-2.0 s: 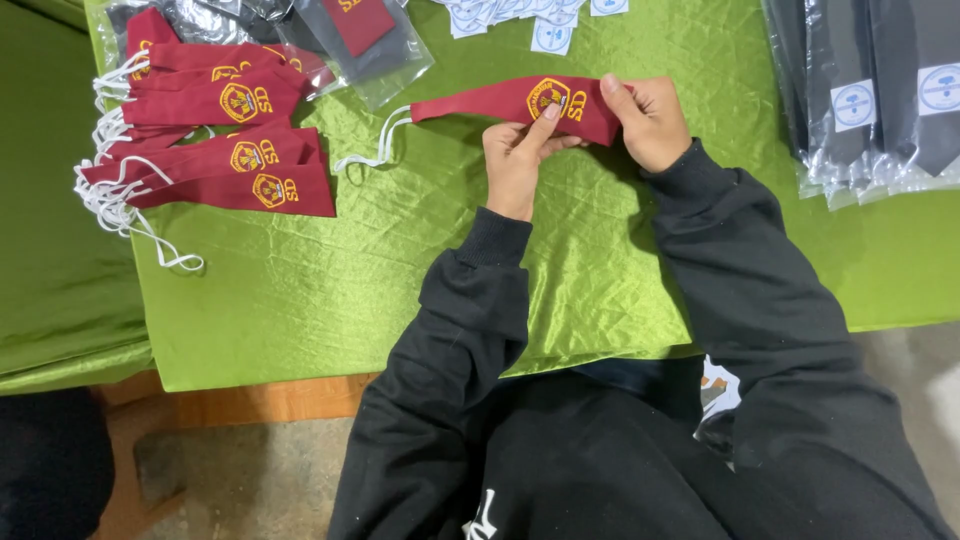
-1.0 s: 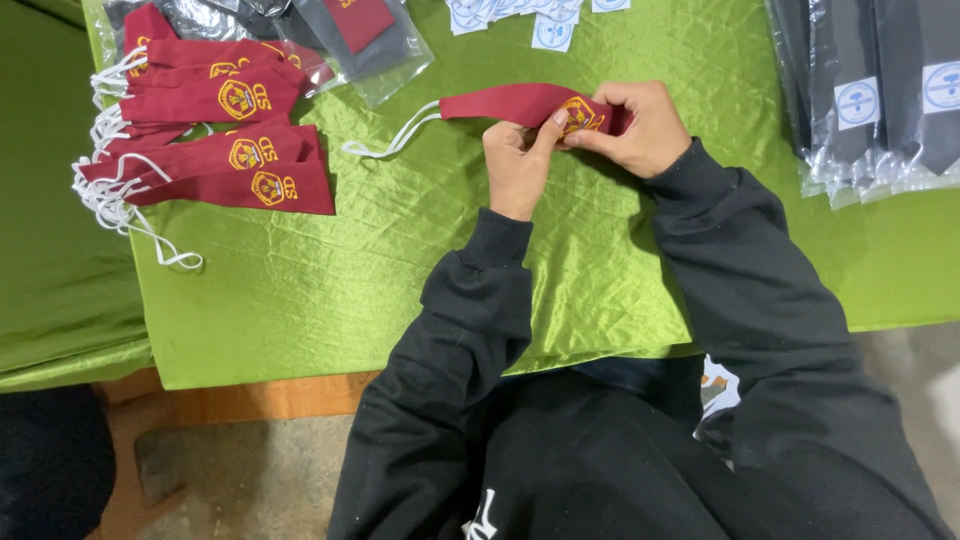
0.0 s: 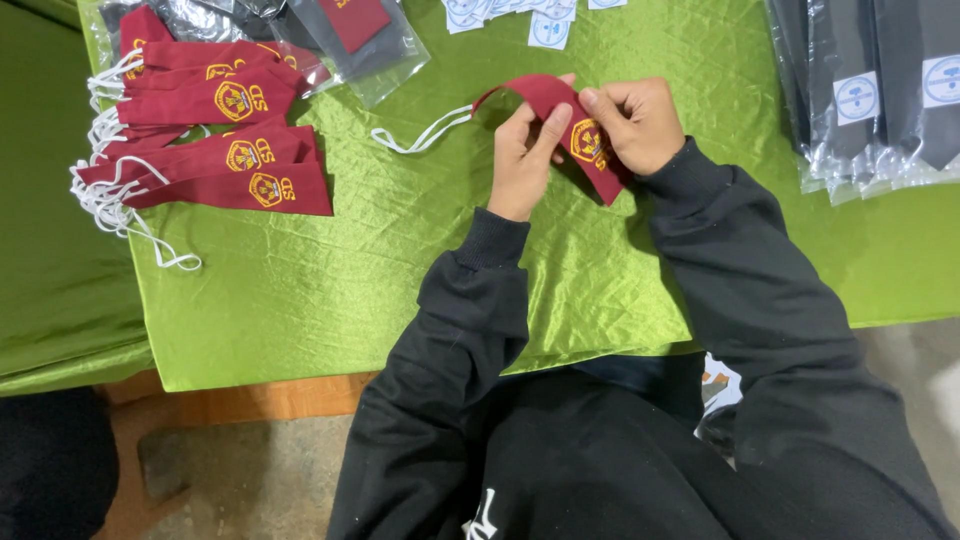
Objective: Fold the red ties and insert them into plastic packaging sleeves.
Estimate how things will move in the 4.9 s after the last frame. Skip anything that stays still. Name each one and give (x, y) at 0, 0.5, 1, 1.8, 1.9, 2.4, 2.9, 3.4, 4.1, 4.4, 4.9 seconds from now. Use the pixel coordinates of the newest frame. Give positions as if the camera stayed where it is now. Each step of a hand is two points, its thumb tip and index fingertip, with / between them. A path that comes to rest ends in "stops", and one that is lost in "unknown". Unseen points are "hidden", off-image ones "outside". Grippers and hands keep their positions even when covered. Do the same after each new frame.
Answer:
red tie with yellow SD emblem and white elastic loop: (552, 94) (558, 81) (553, 77) (565, 89) (567, 91) (572, 104) (580, 110) (610, 129) (611, 155) (615, 170) (580, 160)
left hand: (565, 110)/(571, 83) (551, 102)/(563, 109) (544, 100)/(555, 115) (562, 112)/(573, 116) (560, 110)/(570, 126) (554, 109)/(567, 143) (587, 134)/(558, 82) (607, 150)/(580, 80) (604, 146)/(579, 67) (603, 164)/(588, 67) (583, 119)/(544, 59)
right hand: (582, 92)/(608, 133) (558, 149)/(568, 115) (564, 135)/(570, 114) (570, 112)/(566, 126) (560, 145)/(557, 124) (566, 123)/(575, 137) (582, 96)/(602, 126) (600, 75)/(593, 110) (580, 98)/(587, 88) (613, 56)/(599, 113) (575, 109)/(571, 46)

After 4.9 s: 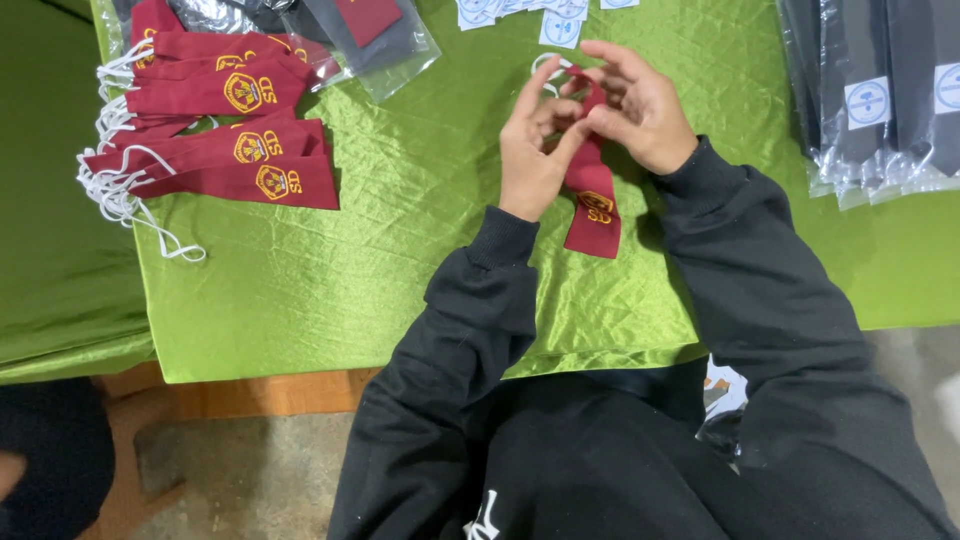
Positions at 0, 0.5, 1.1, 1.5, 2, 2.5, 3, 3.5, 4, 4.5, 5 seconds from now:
red tie with yellow SD emblem and white elastic loop: (588, 162) (542, 141) (582, 76) (606, 62) (627, 46) (609, 56) (611, 60) (624, 52) (629, 41) (596, 75) (529, 94)
left hand: (591, 121)/(554, 61) (518, 95)/(495, 95) (386, 87)/(352, 67) (329, 95)/(288, 83) (437, 108)/(431, 82) (323, 85)/(308, 80) (371, 84)/(356, 68) (392, 114)/(391, 73) (353, 78)/(372, 94) (344, 89)/(336, 80) (501, 104)/(516, 106)
right hand: (584, 111)/(581, 48) (548, 158)/(539, 102) (637, 66)/(657, 50) (670, 58)/(686, 28) (710, 21)/outside (711, 15)/(733, 4) (717, 16)/outside outside outside (703, 14)/(727, 11) (622, 69)/(624, 61)

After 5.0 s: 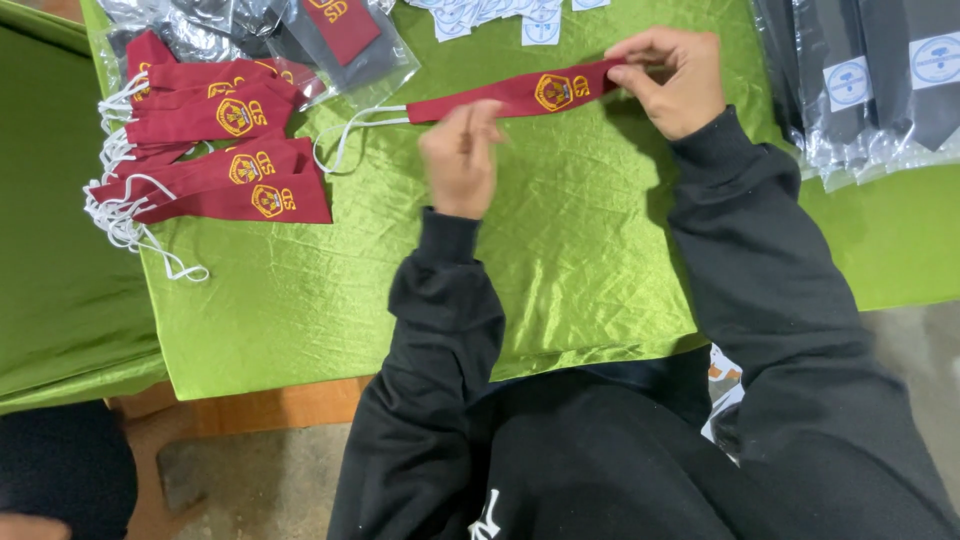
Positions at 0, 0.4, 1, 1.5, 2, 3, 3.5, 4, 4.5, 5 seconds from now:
red tie with yellow SD emblem and white elastic loop: (518, 96) (500, 122) (505, 117) (537, 107) (542, 102) (560, 101) (580, 102) (597, 106) (623, 87) (622, 70)
left hand: (488, 108)/(504, 108) (538, 101)/(546, 77) (539, 97)/(559, 66) (538, 102)/(545, 82) (546, 107)/(537, 84) (531, 101)/(532, 102) (554, 111)/(562, 115) (558, 116)/(550, 99) (562, 117)/(557, 95) (534, 108)/(569, 95)
right hand: (608, 67)/(610, 59) (612, 108)/(587, 77) (564, 113)/(563, 93) (638, 43)/(599, 82) (573, 106)/(589, 114) (566, 137)/(551, 81) (607, 73)/(602, 92) (568, 106)/(571, 107) (584, 81)/(584, 86) (591, 74)/(559, 124)

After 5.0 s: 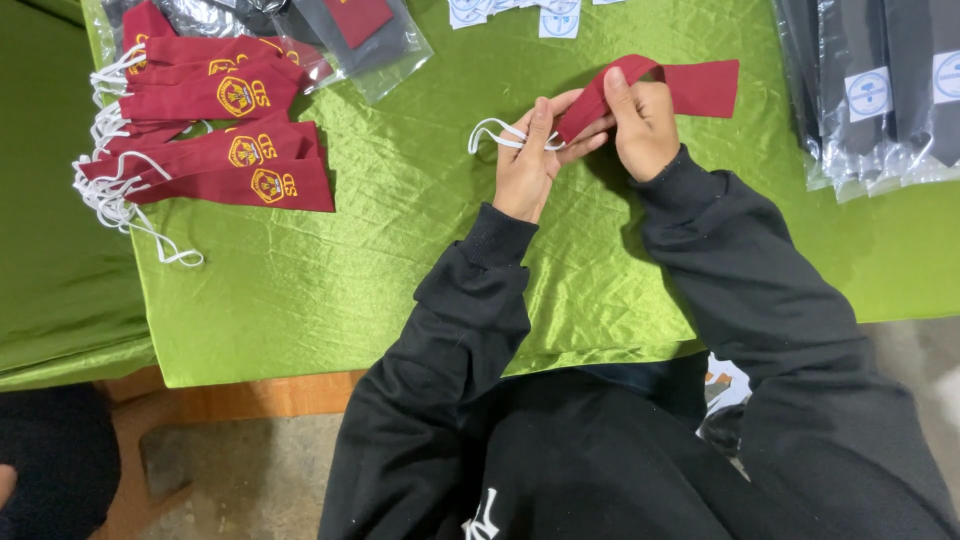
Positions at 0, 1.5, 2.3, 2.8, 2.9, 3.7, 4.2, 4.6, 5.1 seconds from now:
red tie with yellow SD emblem and white elastic loop: (639, 71) (616, 101) (566, 83) (585, 93) (583, 95) (610, 88) (628, 108) (516, 153) (552, 162)
left hand: (548, 106)/(582, 94) (530, 101)/(540, 94) (465, 93)/(405, 78) (512, 108)/(511, 75) (500, 113)/(505, 80) (537, 137)/(529, 83) (581, 141)/(561, 73) (446, 86)/(468, 73) (557, 99)/(563, 89)
right hand: (608, 74)/(572, 123) (636, 74)/(590, 61) (663, 28)/(650, 44) (653, 44)/(664, 46) (655, 45)/(665, 47) (539, 157)/(536, 84) (559, 138)/(556, 143) (545, 179)/(526, 187) (583, 92)/(578, 59)

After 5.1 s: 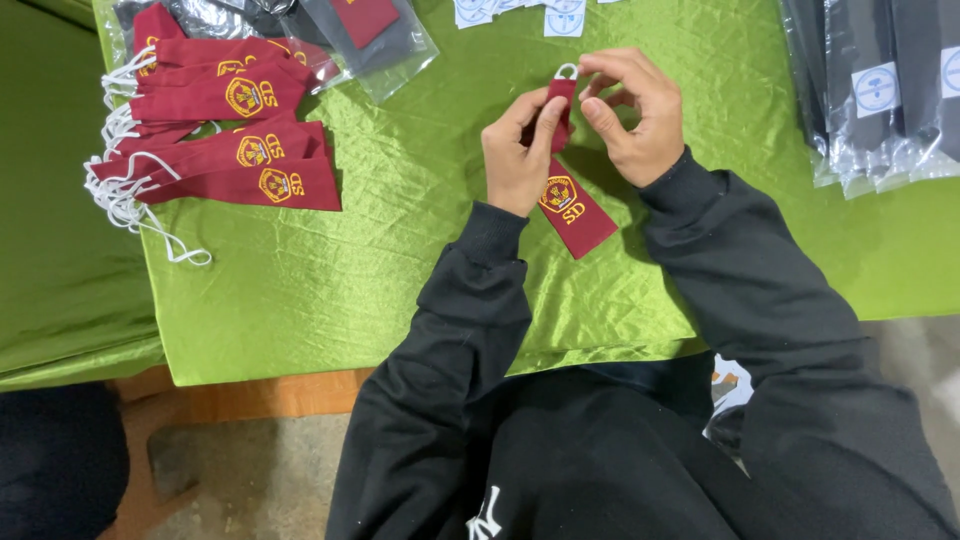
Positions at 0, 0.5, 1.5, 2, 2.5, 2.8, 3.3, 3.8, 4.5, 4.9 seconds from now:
red tie with yellow SD emblem and white elastic loop: (554, 168) (552, 164) (556, 179) (558, 174) (557, 176) (555, 177) (557, 176) (565, 181) (587, 128) (593, 161)
left hand: (559, 104)/(564, 94) (575, 112)/(546, 69) (580, 121)/(568, 116) (583, 132)/(584, 122) (586, 139)/(580, 136) (587, 142)/(584, 134) (587, 140)/(582, 133) (596, 143)/(580, 97) (574, 161)/(572, 152) (589, 188)/(587, 170)
right hand: (585, 98)/(579, 65) (583, 91)/(585, 94) (589, 91)/(578, 103) (585, 94)/(574, 103) (578, 109)/(562, 109) (573, 111)/(556, 106) (579, 103)/(562, 103) (600, 79)/(582, 80) (629, 15)/(611, 25) (610, 35)/(603, 52)

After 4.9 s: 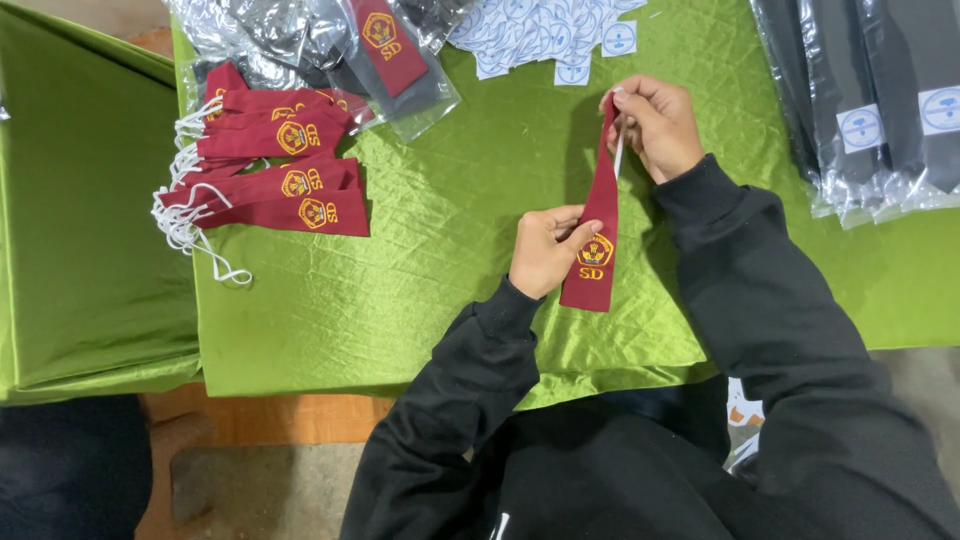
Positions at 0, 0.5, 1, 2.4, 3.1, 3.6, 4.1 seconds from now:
red tie with yellow SD emblem and white elastic loop: (602, 202) (600, 212) (595, 207) (604, 222) (616, 222) (613, 210) (624, 204)
left hand: (599, 227)/(597, 210) (595, 229)/(580, 224) (589, 228)/(574, 220) (606, 141)/(584, 94) (624, 166)/(610, 136) (603, 186)/(607, 185) (610, 201)/(613, 206)
right hand: (614, 94)/(608, 109) (616, 98)/(620, 114) (616, 110)/(618, 90) (589, 119)/(595, 94) (601, 112)/(602, 117) (594, 103)/(600, 108) (594, 99)/(601, 102)

